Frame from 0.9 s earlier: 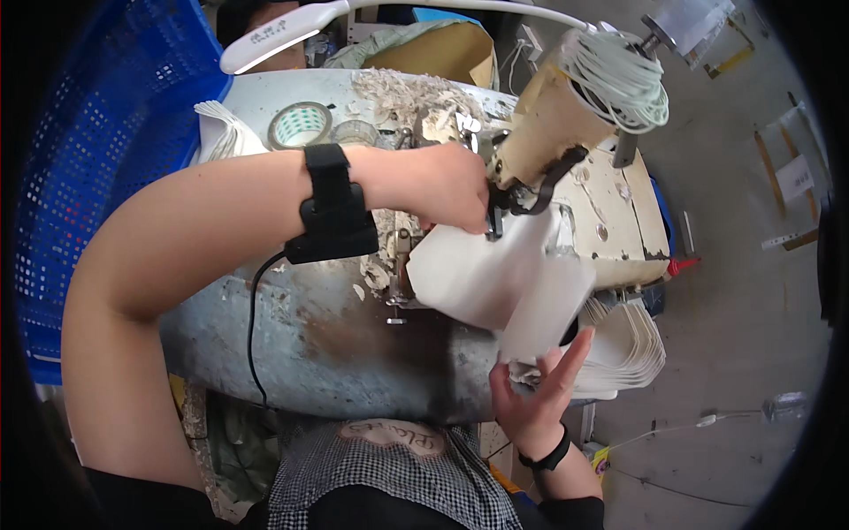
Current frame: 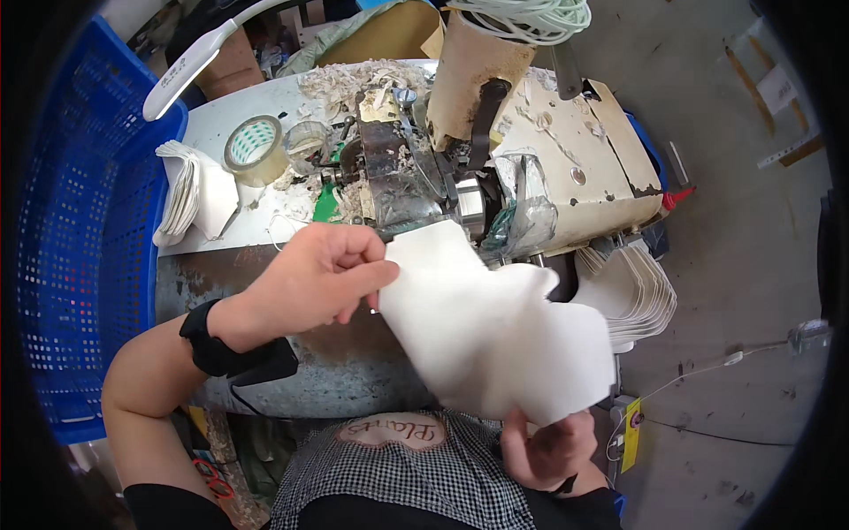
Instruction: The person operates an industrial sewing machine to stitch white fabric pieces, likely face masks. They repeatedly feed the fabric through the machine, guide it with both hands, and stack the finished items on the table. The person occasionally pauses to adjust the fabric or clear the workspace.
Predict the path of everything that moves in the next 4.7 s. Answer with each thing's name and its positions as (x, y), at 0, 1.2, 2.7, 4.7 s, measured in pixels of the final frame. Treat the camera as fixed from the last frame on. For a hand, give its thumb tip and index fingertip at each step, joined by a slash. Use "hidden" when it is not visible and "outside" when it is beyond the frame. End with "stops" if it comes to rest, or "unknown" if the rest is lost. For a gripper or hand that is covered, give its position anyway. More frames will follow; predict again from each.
single white fabric piece: (497, 329) (662, 325) hidden hidden
stack of white fabric pieces: (629, 294) (629, 294) (600, 303) (238, 410)
left hand: (395, 271)/(379, 286) (563, 352)/(571, 273) (559, 337)/(575, 282) (233, 441)/(215, 409)
right hand: (508, 414)/(520, 402) (688, 389)/(704, 375) (590, 338)/(596, 328) (274, 454)/(238, 434)

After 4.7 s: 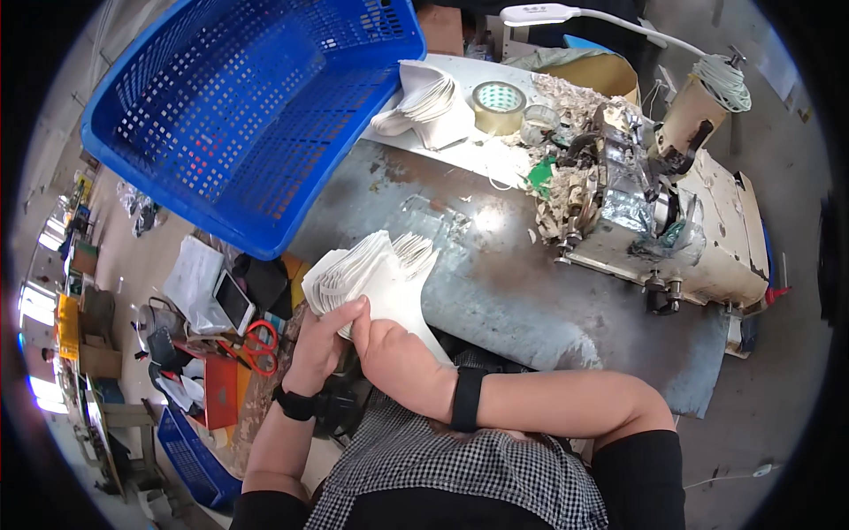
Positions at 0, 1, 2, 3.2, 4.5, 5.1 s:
stack of white fabric pieces: (378, 285) (340, 305) (295, 321) (370, 308) (406, 302) (447, 248)
thin white elastic band: (504, 176) (496, 158) (504, 159) hidden (405, 171) (433, 238)
left hand: (358, 304)/(355, 270) (287, 301)/(315, 283) (287, 315)/(310, 300) (303, 293)/(337, 266) (368, 273)/(379, 237) (407, 265)/(429, 239)
right hand: (376, 345)/(363, 303) (478, 196)/(491, 175) (495, 177)/(504, 179) (367, 273)/(357, 249) (380, 175)/(387, 107) (353, 386)/(265, 269)

